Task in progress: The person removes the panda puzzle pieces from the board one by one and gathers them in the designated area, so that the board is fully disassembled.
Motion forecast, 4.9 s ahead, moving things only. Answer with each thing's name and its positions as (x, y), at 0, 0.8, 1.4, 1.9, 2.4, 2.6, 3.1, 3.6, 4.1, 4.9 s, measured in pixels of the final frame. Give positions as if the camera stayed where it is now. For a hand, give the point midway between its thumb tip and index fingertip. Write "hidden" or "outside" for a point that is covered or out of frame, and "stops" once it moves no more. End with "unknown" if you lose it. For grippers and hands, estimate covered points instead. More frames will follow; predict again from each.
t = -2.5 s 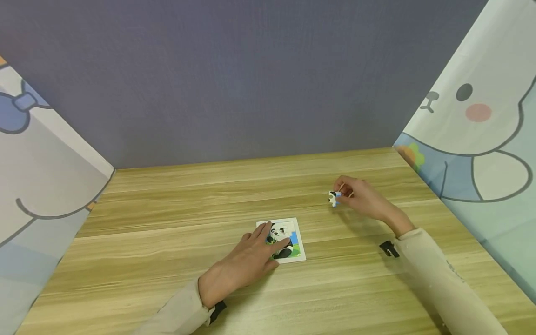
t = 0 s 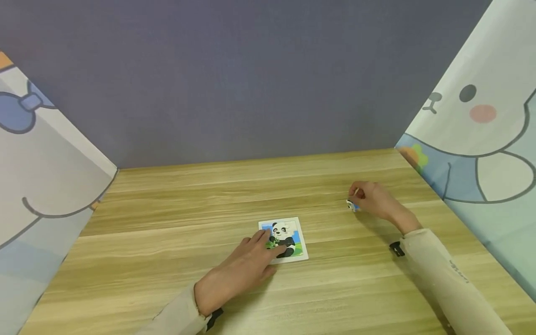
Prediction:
right hand: (354, 201) (307, 210) (282, 229) stops

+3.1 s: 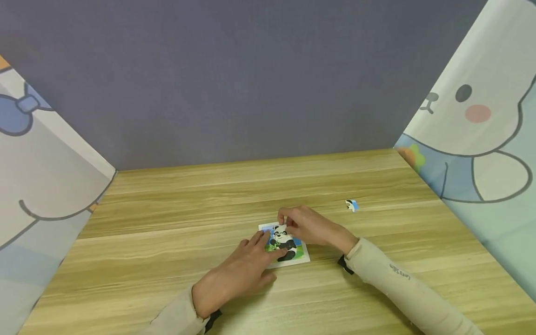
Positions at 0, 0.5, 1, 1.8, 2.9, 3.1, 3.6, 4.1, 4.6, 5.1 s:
puzzle piece with panda face: (280, 230) (280, 229) (280, 230) (280, 230) (292, 211) (300, 211) (321, 195) (328, 200) (330, 204) (331, 206)
right hand: (283, 232) (284, 232) (285, 232) (283, 232) (297, 211) (306, 209) (328, 194) (336, 198) (336, 204) (337, 206)

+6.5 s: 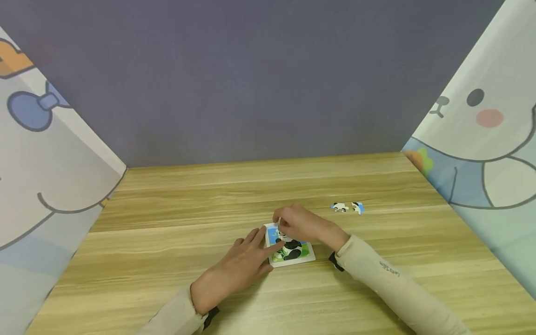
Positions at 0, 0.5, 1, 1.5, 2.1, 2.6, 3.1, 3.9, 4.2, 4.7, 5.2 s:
blue sky corner puzzle piece: (272, 232) (273, 232) (273, 231) (274, 231) (272, 232) (271, 231) (277, 226) (304, 213) (313, 206) (323, 206) (322, 209)
right hand: (276, 230) (275, 235) (276, 233) (276, 233) (272, 234) (269, 235) (275, 225) (304, 212) (315, 205) (325, 204) (325, 208)

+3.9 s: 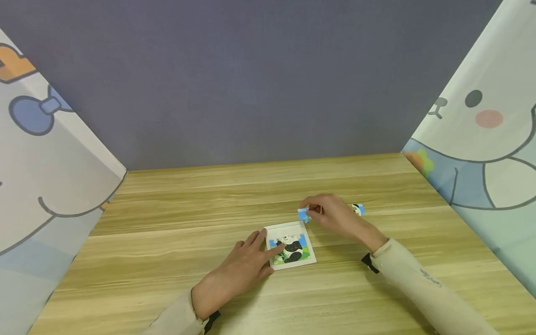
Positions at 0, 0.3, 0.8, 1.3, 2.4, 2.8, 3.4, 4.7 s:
blue sky corner puzzle piece: (304, 214) (313, 207) (323, 208) stops
right hand: (304, 214) (315, 207) (325, 206) (326, 209) (324, 210) (315, 216) (300, 238) (297, 246)

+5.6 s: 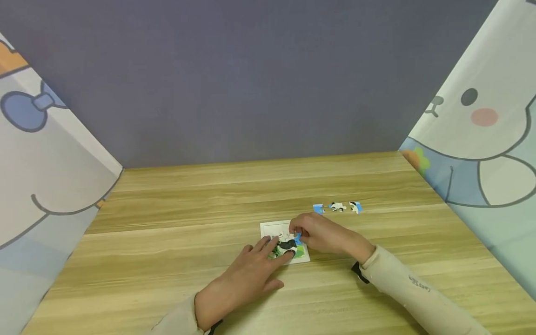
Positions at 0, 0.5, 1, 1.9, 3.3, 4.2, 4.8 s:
puzzle piece with panda shoulder and sky: (296, 239) (295, 238) (295, 238) (317, 223) (360, 224) (363, 225) hidden
right hand: (297, 242) (298, 245) (301, 240) (324, 225) (366, 223) (371, 224) (343, 222)

